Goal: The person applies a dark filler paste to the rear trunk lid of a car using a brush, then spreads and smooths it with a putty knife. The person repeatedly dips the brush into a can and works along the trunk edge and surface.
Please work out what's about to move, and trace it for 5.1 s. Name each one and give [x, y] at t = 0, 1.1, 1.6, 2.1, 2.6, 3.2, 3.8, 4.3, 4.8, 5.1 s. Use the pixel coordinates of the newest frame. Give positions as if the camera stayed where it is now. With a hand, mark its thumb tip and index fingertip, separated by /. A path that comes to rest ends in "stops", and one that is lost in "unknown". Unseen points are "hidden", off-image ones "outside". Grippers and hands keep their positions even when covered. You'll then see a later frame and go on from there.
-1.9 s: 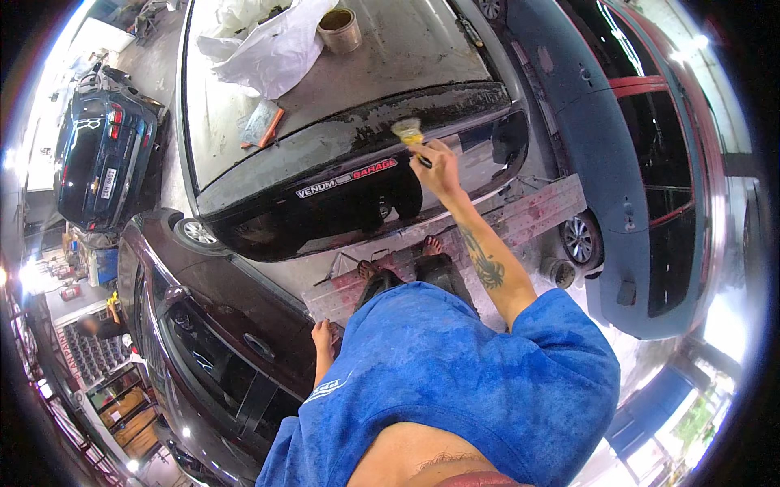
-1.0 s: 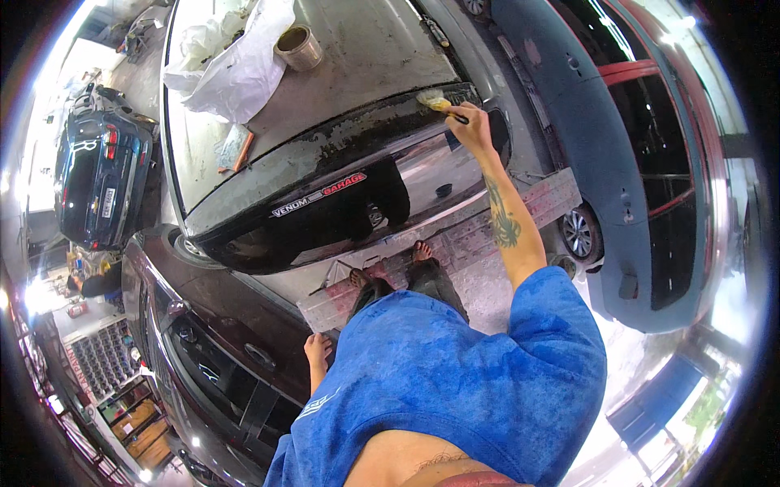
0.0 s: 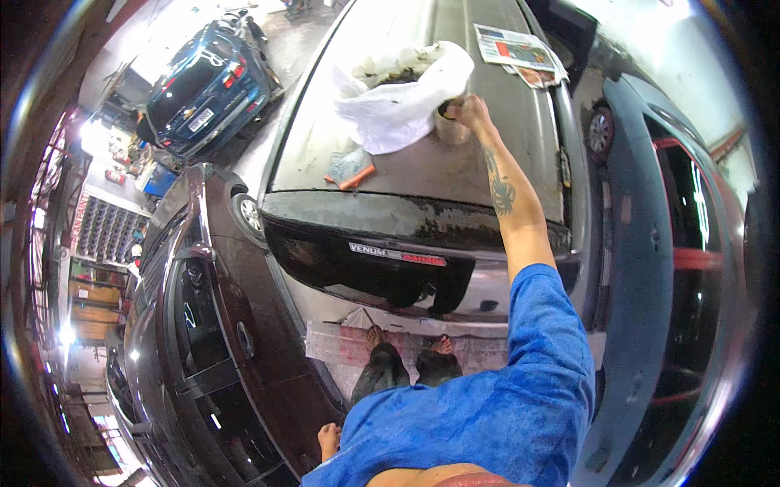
yellow-handled paintbrush: [452, 106] [476, 113] [482, 127] [556, 225] [540, 250] [539, 248] [554, 241] [548, 235] [558, 255] [572, 255]
left hand: [332, 423]/[335, 424] [337, 408]/[339, 408] [337, 408]/[338, 408] [336, 391]/[336, 389] [330, 380]/[333, 380] [330, 383]/[332, 383] [330, 381]/[332, 382] [334, 382]/[335, 381] stops
right hand: [452, 108]/[455, 107] [496, 122]/[491, 115] [498, 147]/[496, 139] [573, 254]/[571, 244] [547, 264]/[546, 254] [546, 261]/[547, 253] [558, 254]/[558, 246] [551, 248]/[552, 239] [564, 269]/[565, 260] [572, 272]/[574, 263]

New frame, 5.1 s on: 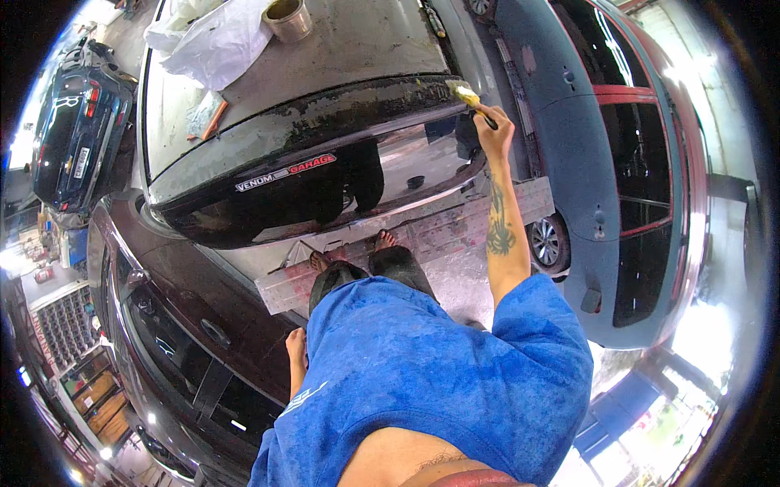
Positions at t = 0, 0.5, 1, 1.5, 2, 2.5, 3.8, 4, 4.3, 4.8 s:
yellow-handled paintbrush: [472, 100] [464, 94] [455, 107] [346, 132] [329, 105] [361, 97] [385, 95] [427, 92] [381, 107] [368, 102]
right hand: [479, 117]/[477, 107] [478, 108]/[475, 98] [469, 122]/[466, 110] [346, 149]/[347, 137] [347, 93]/[345, 97] [382, 96]/[375, 98] [394, 112]/[391, 99] [428, 100]/[432, 88] [390, 122]/[388, 110] [373, 118]/[372, 106]

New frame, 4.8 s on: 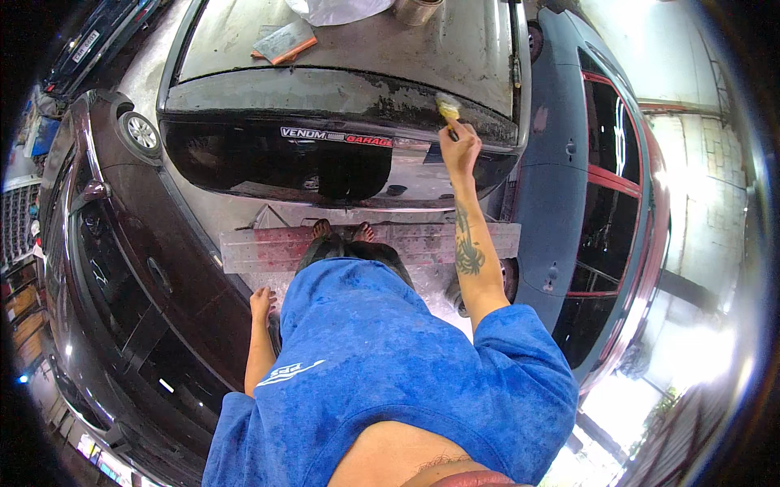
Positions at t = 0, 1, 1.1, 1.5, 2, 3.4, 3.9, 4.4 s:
yellow-handled paintbrush: [450, 113] [445, 107] [432, 105] [419, 100] [381, 95] [362, 101] [345, 88] [420, 104]
left hand: [267, 286]/[270, 287] [269, 286]/[272, 288] [270, 288]/[272, 289] [267, 285]/[269, 286] [270, 290]/[272, 292] [277, 279]/[280, 278] stops
right hand: [448, 128]/[451, 118] [442, 120]/[445, 109] [430, 121]/[432, 110] [418, 115]/[421, 102] [381, 109]/[381, 99] [371, 112]/[369, 100] [369, 90]/[361, 92] [446, 103]/[440, 106]

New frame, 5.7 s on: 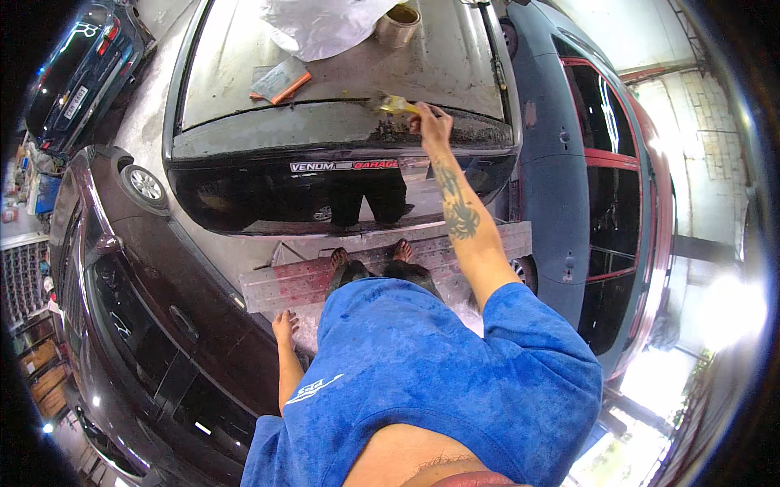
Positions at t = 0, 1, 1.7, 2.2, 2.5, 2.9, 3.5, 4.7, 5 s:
yellow-handled paintbrush: [400, 106] [521, 128] [501, 117] [499, 121] [480, 120] [423, 104] [439, 96] [324, 104] [430, 103]
left hand: [286, 310]/[288, 311] [314, 317]/[316, 319] [308, 316]/[311, 319] [308, 317]/[309, 317] [309, 320]/[311, 324] [315, 318]/[317, 320] [317, 321]/[317, 321] [309, 323]/[312, 321] [310, 322]/[313, 321]
right hand: [420, 102]/[416, 105] [532, 130]/[528, 130] [490, 125]/[495, 116] [489, 130]/[495, 124] [482, 131]/[486, 121] [411, 115]/[418, 109] [452, 95]/[448, 96] [332, 118]/[330, 105] [429, 112]/[430, 100]

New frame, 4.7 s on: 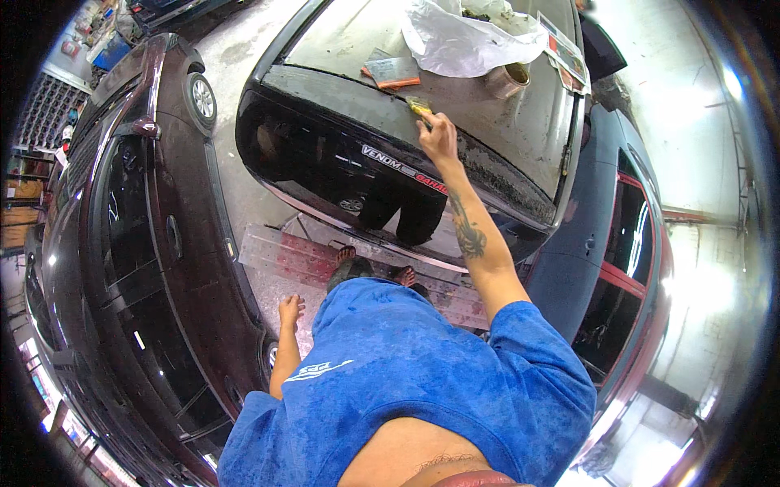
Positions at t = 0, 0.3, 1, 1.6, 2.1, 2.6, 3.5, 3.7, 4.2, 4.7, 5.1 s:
yellow-handled paintbrush: [420, 111] [505, 156] [471, 155] [343, 33] [311, 33] [311, 33] [295, 35] [296, 71] [473, 165] [498, 194] [467, 177]
left hand: [297, 296]/[299, 296] [297, 295]/[300, 297] [304, 277]/[307, 278] [319, 332]/[322, 333] [342, 367]/[347, 368] [340, 364]/[345, 365] [329, 354]/[334, 355] [323, 344]/[327, 344] [304, 315]/[307, 316] [296, 293]/[298, 295] [299, 302]/[300, 305]
right hand: [421, 126]/[424, 115] [500, 163]/[506, 154] [470, 163]/[474, 154] [362, 15]/[360, 24] [310, 6]/[316, 14] [308, 9]/[313, 17] [296, 26]/[297, 24] [311, 72]/[304, 69] [485, 181]/[482, 172] [489, 199]/[493, 195] [460, 196]/[465, 188]

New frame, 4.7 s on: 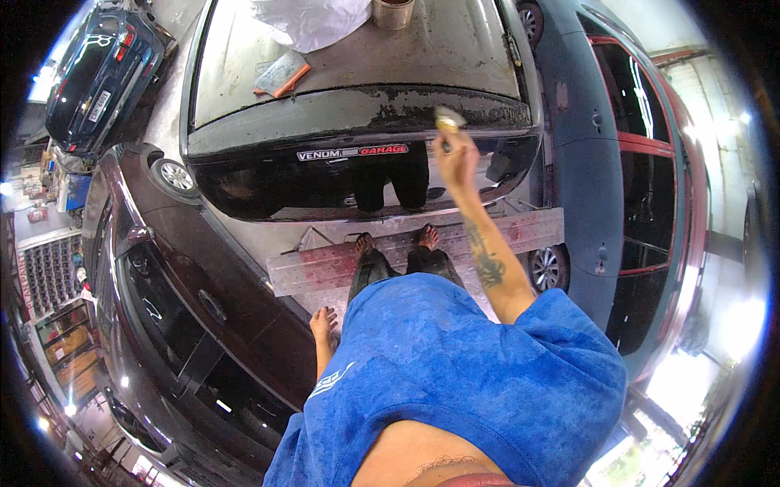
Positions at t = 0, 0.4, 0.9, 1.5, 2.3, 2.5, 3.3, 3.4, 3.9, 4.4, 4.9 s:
yellow-handled paintbrush: [447, 125] [402, 128] [518, 129] [533, 118] [530, 112] [516, 86] outside outside [420, 19] outside outside
left hand: [323, 307]/[328, 306] [328, 313]/[332, 315] [322, 300]/[326, 300] [331, 301]/[332, 301] [340, 305]/[342, 306] [342, 305]/[345, 306] [368, 353]/[371, 353] [367, 351]/[370, 351] [350, 337]/[353, 336] [361, 343]/[364, 342] [366, 344]/[367, 343]
right hand: [440, 136]/[443, 130] [407, 150]/[406, 140] [521, 144]/[522, 135] [536, 134]/[537, 127] [540, 128]/[538, 121] [529, 104]/[526, 97] outside outside [433, 20]/[430, 16] outside outside

